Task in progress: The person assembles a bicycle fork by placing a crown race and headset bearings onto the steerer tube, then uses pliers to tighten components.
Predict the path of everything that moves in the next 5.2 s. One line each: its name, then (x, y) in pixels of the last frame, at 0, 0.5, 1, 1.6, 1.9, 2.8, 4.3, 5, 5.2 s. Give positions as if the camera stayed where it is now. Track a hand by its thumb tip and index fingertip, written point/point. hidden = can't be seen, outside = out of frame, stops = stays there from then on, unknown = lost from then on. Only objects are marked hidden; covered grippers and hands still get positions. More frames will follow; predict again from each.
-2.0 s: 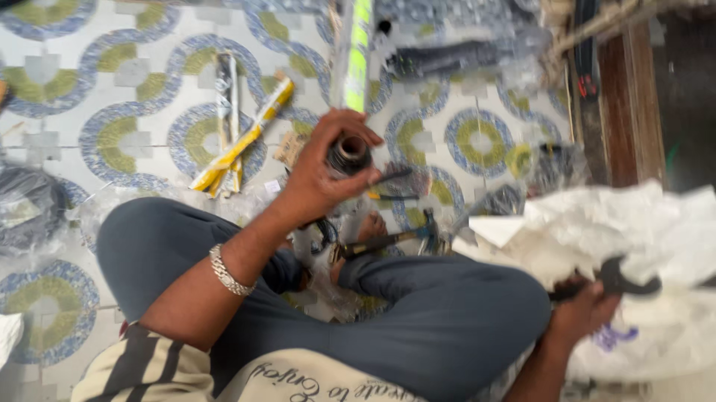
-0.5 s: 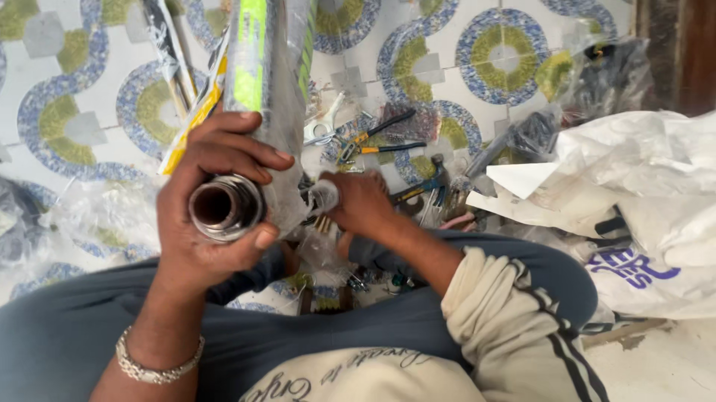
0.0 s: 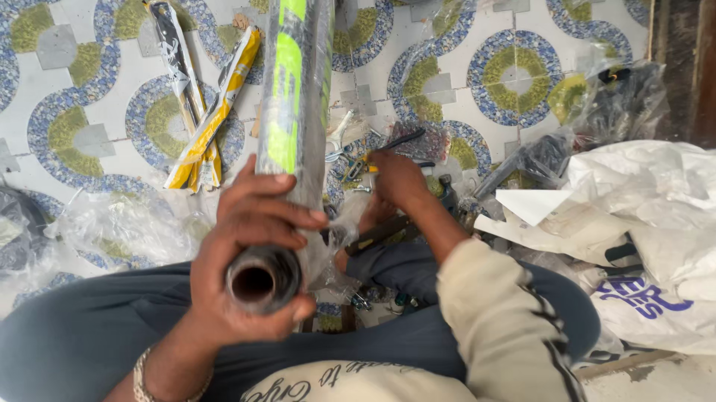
yellow and blue groove-joint pliers: (371, 160) (378, 167) (508, 84) (544, 132) (459, 259) (414, 272) (333, 285) (337, 282) (331, 291)
dark round headset nut: (262, 279) (249, 270) (249, 270) (249, 270) (249, 270) (249, 270) (258, 249) (261, 245) (257, 251)
left hand: (316, 304)/(294, 246) (266, 363)/(247, 219) (217, 369)/(151, 248) (282, 389)/(227, 356) (391, 346)/(392, 306) (333, 333)/(323, 323) (293, 234)/(276, 181) (297, 237)/(282, 186) (295, 240)/(281, 186)
right hand: (374, 188)/(363, 162) (374, 162)/(369, 143) (474, 79)/(501, 54) (528, 150)/(539, 135) (426, 271)/(454, 258) (416, 317)/(408, 313) outside/(338, 351) outside/(346, 350) outside/(334, 353)

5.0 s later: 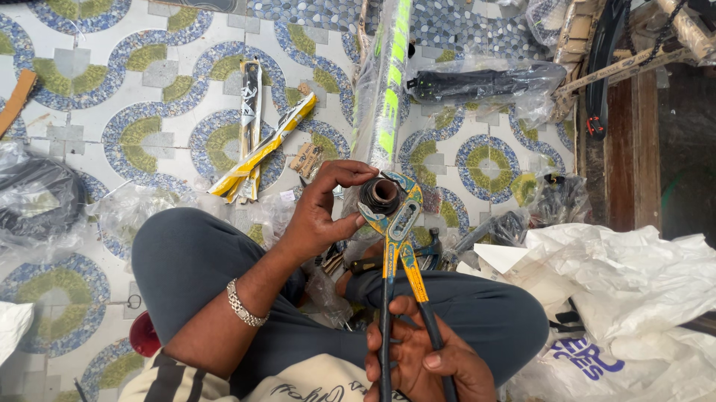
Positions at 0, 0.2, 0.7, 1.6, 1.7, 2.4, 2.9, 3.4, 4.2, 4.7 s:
yellow and blue groove-joint pliers: (396, 246) (395, 248) (395, 249) (390, 252) (389, 251) (374, 254) (397, 257) (396, 262) (392, 264) (385, 267)
left hand: (364, 220)/(365, 183) (364, 221)/(365, 183) (372, 228)/(369, 180) (384, 238)/(395, 167) (394, 232)/(398, 170) (414, 221)/(412, 167) (381, 249)/(397, 186) (383, 257)/(400, 187) (380, 255)/(394, 189) (370, 221)/(397, 175)
right hand: (430, 352)/(388, 303) (428, 358)/(382, 302) (426, 358)/(382, 304) (395, 363)/(357, 304) (388, 368)/(351, 302) (343, 359)/(318, 281) (416, 370)/(372, 308) (421, 375)/(371, 305) (411, 371)/(359, 313) (384, 355)/(349, 319)

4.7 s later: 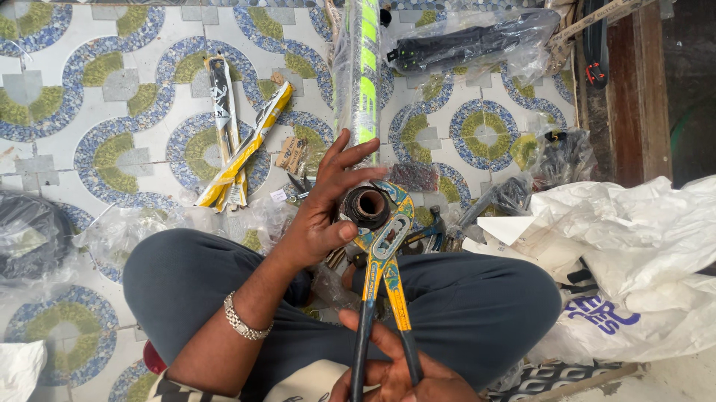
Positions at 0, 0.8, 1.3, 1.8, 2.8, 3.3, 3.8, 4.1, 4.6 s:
yellow and blue groove-joint pliers: (380, 268) (379, 263) (369, 254) (349, 254) (383, 268) (388, 267) (378, 269) stops
left hand: (352, 232)/(379, 171) (363, 259)/(381, 176) (407, 231)/(387, 165) (406, 226)/(390, 167) (391, 232)/(386, 180) (393, 234)/(384, 172) (398, 237)/(392, 171) (394, 241)/(394, 166) (386, 240)/(385, 183)
right hand: (387, 366)/(350, 324) (382, 385)/(344, 361) (352, 381)/(319, 344) (325, 379)/(301, 313) (402, 389)/(341, 341) (406, 383)/(350, 327) (406, 386)/(340, 318) (414, 363)/(340, 316) (409, 381)/(338, 326)

